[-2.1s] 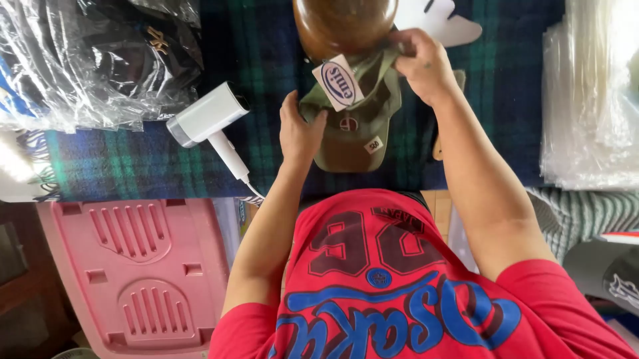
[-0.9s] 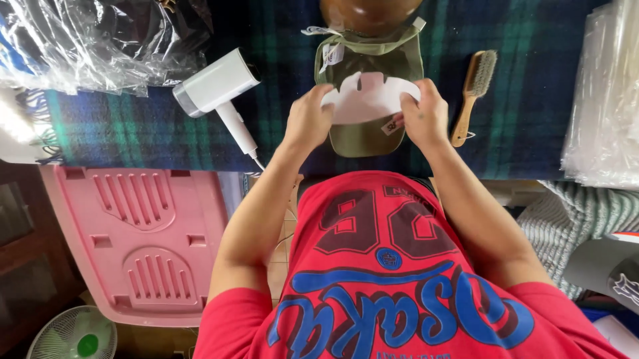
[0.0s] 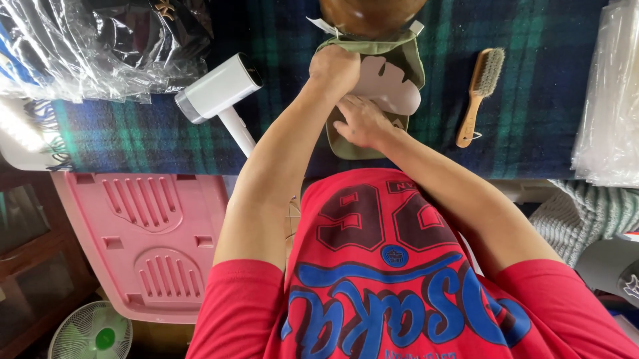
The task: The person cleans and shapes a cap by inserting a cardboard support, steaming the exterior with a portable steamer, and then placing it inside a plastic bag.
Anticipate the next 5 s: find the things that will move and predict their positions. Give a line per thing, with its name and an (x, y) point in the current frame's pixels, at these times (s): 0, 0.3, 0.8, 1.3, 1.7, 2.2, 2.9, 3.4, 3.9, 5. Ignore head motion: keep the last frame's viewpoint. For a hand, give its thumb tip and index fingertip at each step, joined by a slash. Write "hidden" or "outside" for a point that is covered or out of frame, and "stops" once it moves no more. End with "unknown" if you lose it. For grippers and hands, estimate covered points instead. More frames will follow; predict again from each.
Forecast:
olive green baseball cap: (373, 95) (372, 94) (373, 99) (365, 97) (366, 99) (371, 97) (374, 95) (368, 103) (368, 107) (377, 27)
white notched cardboard insert: (382, 86) (381, 85) (381, 92) (378, 95) (376, 86) (381, 87) (379, 90) (371, 97) (356, 105) hidden
left hand: (338, 69)/(344, 76) (333, 72)/(338, 77) (329, 90)/(336, 81) (352, 79)/(352, 78) (357, 93)/(371, 64) (352, 91)/(368, 61) (360, 129)/(359, 77) (351, 134)/(349, 80) (331, 98)/(308, 74) outside
right hand: (336, 123)/(333, 105) (338, 123)/(348, 113) (348, 115)/(331, 98) (418, 105)/(410, 90) (398, 70)/(403, 36) (405, 107)/(407, 91) (395, 105)/(402, 92) (395, 109)/(404, 91) (366, 84)/(374, 79) outside

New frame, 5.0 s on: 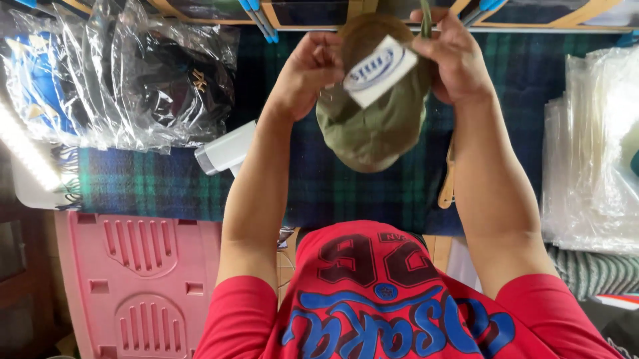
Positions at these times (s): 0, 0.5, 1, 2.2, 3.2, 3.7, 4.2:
olive green baseball cap: (372, 115) (374, 80) (372, 96) (379, 198) (376, 201) (368, 199) (371, 198)
round wooden hat block: (371, 38) (371, 39) (371, 41) (377, 137) stops
left hand: (342, 76)/(338, 43) (334, 31)/(322, 20) (328, 52)/(335, 50) (354, 177)/(363, 164) (361, 177)/(366, 167) (357, 173)/(358, 165) (351, 168)/(351, 162)
right hand: (417, 41)/(415, 16) (413, 23)/(416, 13) (413, 41)/(401, 38) (396, 168)/(388, 157) (371, 175)/(373, 160) (369, 168)/(364, 155) (374, 159)/(370, 158)

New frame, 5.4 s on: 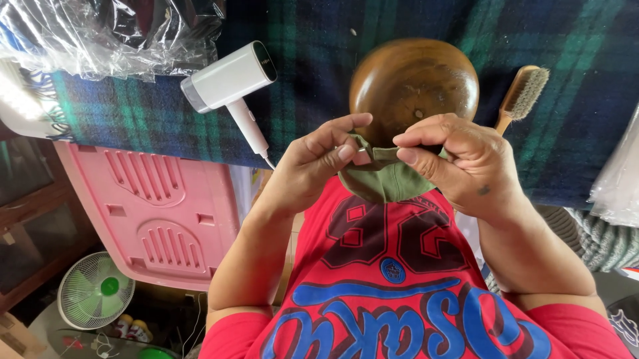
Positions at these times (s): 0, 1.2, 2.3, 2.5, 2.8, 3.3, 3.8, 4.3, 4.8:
olive green baseball cap: (389, 174) (389, 180) (387, 180) (387, 179) (390, 180) (385, 176) (387, 175) (386, 159) (394, 159)
left hand: (351, 147)/(360, 159) (357, 153)/(359, 161) (361, 153)/(359, 159) (357, 150)/(356, 157) (363, 152)/(358, 156) (359, 147)/(366, 148) (373, 153)/(375, 145) (320, 132)/(319, 138) (339, 137)/(331, 143)
right hand: (401, 153)/(402, 141) (391, 158)/(382, 154) (386, 155)/(381, 152) (383, 158)/(381, 149) (389, 151)/(395, 143) (385, 154)/(375, 133) (382, 154)/(379, 134) (392, 140)/(394, 117) (411, 127)/(404, 115)

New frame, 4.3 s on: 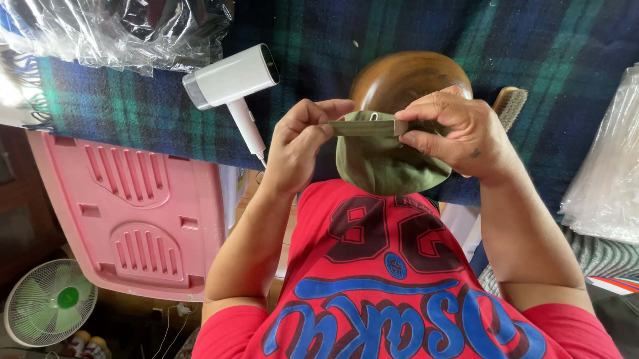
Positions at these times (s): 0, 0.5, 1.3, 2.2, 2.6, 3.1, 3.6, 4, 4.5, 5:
olive green baseball cap: (392, 155) (399, 155) (405, 159) (405, 146) (406, 116) (403, 124) (411, 93) (415, 85) (413, 105) (407, 93)
left hand: (331, 126)/(330, 131) (348, 132)/(341, 137) (397, 123)/(406, 104) (390, 103)/(392, 88) (397, 43)/(409, 40) (392, 47)/(394, 43) (358, 60)/(361, 34) (355, 110)/(347, 89) (392, 53)/(398, 14) (389, 4)/(398, 8)
right hand: (399, 138)/(401, 116) (416, 126)/(409, 115) (416, 126)/(412, 106) (444, 123)/(437, 80) (466, 47)/(464, 39) (472, 64)/(453, 69) (490, 79)/(469, 61) (444, 114)/(469, 90) (480, 78)/(487, 51) (474, 14)/(452, 36)

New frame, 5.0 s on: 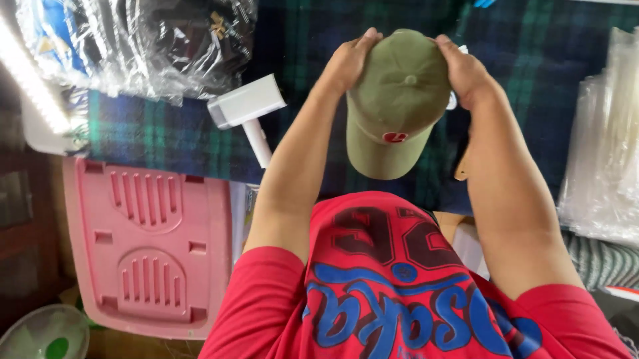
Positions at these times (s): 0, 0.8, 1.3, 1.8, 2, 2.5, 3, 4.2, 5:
olive green baseball cap: (396, 102) (398, 102) (393, 112) (393, 113) (391, 111) (394, 116) (391, 115) (392, 109) (395, 103)
white handheld steamer: (249, 107) (255, 71) (474, 25) (488, 28) (467, 24) (401, 27) (474, 26) outside (307, 83)
left hand: (375, 31)/(383, 39) (279, 99)/(265, 90) (422, 49)/(426, 34) (445, 58)/(431, 36) (412, 52)/(403, 42) (364, 65)/(356, 40) (419, 54)/(415, 44) (395, 34)/(392, 25) (312, 106)/(309, 107)
right hand: (440, 35)/(427, 56) (431, 108)/(461, 77) (405, 110)/(456, 76) (405, 112)/(455, 79) (406, 112)/(456, 76) (406, 112)/(458, 73) (401, 115)/(457, 76) (401, 115)/(453, 75) (432, 60)/(444, 43)

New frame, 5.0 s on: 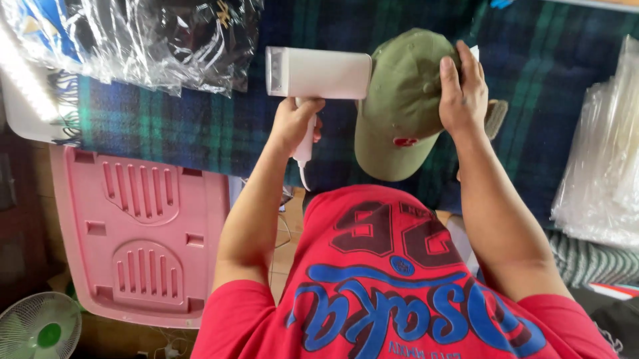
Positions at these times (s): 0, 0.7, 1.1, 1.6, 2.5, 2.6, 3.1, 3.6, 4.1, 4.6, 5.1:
olive green baseball cap: (405, 102) (405, 116) (407, 103) (421, 106) (393, 114) (397, 111) (408, 108) (413, 102) (416, 106) stops
white handheld steamer: (316, 78) (396, 46) (319, 123) (350, 143) (471, 107) (468, 122) (467, 153) (461, 169) (535, 90) (520, 98) (506, 51)
left hand: (320, 103)/(316, 102) (388, 90)/(367, 66) (330, 146)/(320, 125) (366, 165)/(347, 138) (433, 37)/(424, 35) (432, 36)/(418, 32) (441, 35)/(428, 46) (425, 19)/(420, 7) (386, 100)/(381, 68) (382, 103)/(378, 69) (383, 105)/(380, 72)
right hand: (448, 60)/(460, 42) (441, 50)/(436, 32) (438, 42)/(434, 26) (367, 196)/(379, 163) (450, 145)/(454, 143) (442, 161)/(441, 167) (447, 189)/(447, 179) (453, 180)/(475, 170) (538, 112)/(522, 120) (500, 131)/(516, 141) (491, 105)/(521, 95)

